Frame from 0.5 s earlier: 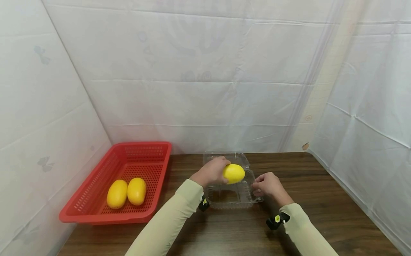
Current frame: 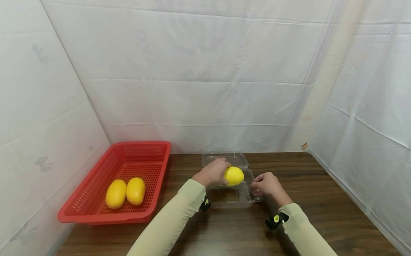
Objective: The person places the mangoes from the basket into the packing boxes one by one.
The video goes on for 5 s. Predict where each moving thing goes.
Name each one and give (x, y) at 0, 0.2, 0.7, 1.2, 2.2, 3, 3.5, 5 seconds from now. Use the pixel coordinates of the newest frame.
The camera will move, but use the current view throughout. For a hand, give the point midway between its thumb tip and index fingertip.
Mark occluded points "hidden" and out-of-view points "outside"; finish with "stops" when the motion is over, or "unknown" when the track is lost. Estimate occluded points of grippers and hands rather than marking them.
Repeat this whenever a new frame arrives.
left hand: (224, 176) (224, 177) (224, 178) (224, 179) (224, 178) (217, 174) (210, 170) (181, 162)

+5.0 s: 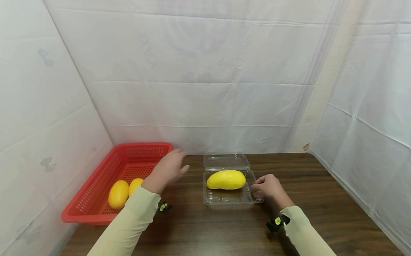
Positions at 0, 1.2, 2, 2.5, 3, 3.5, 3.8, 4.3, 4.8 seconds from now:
yellow mango: (136, 187) (136, 187) (136, 187) (136, 187) (138, 192) (139, 192) (141, 192) stops
left hand: (182, 162) (150, 179) (140, 181) (134, 181) (130, 185) (133, 185) (137, 185) (140, 187) (141, 186)

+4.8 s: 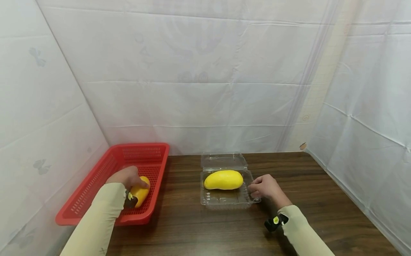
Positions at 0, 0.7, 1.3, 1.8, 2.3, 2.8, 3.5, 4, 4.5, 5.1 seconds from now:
yellow mango: (140, 192) (140, 192) (140, 191) (139, 188) (139, 184) (139, 180) (146, 173) (159, 170) (173, 170) (189, 171)
left hand: (137, 188) (135, 187) (136, 187) (137, 183) (137, 181) (138, 176) (145, 169) (157, 166) (170, 167) (187, 169)

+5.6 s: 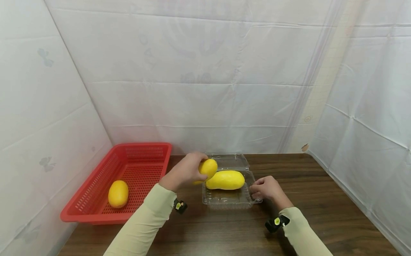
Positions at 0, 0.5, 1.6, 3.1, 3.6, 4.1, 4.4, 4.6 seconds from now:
yellow mango: (205, 171) (216, 176) (221, 187) (223, 195) stops
left hand: (203, 171) (212, 176) (220, 184) (221, 194) (218, 191) (219, 195) stops

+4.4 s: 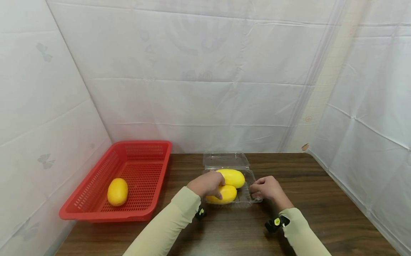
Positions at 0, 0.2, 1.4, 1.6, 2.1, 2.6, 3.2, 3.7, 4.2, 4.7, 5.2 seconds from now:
left hand: (218, 196) (217, 196) (213, 198) (213, 198) (212, 196) (205, 188) (185, 181) (167, 170) (150, 167) (135, 172) (122, 179)

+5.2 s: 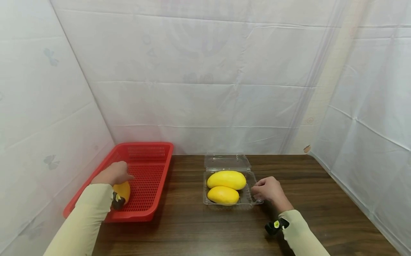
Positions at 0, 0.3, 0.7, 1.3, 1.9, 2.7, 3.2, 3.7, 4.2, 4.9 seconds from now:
yellow mango: (122, 192) (122, 192) (122, 193) (124, 192) (127, 190) (129, 189) (131, 188) (131, 185) (134, 180) (145, 171)
left hand: (124, 179) (119, 181) (115, 183) (118, 187) (123, 188) (125, 185) (128, 184) (128, 181) (132, 176) (143, 165)

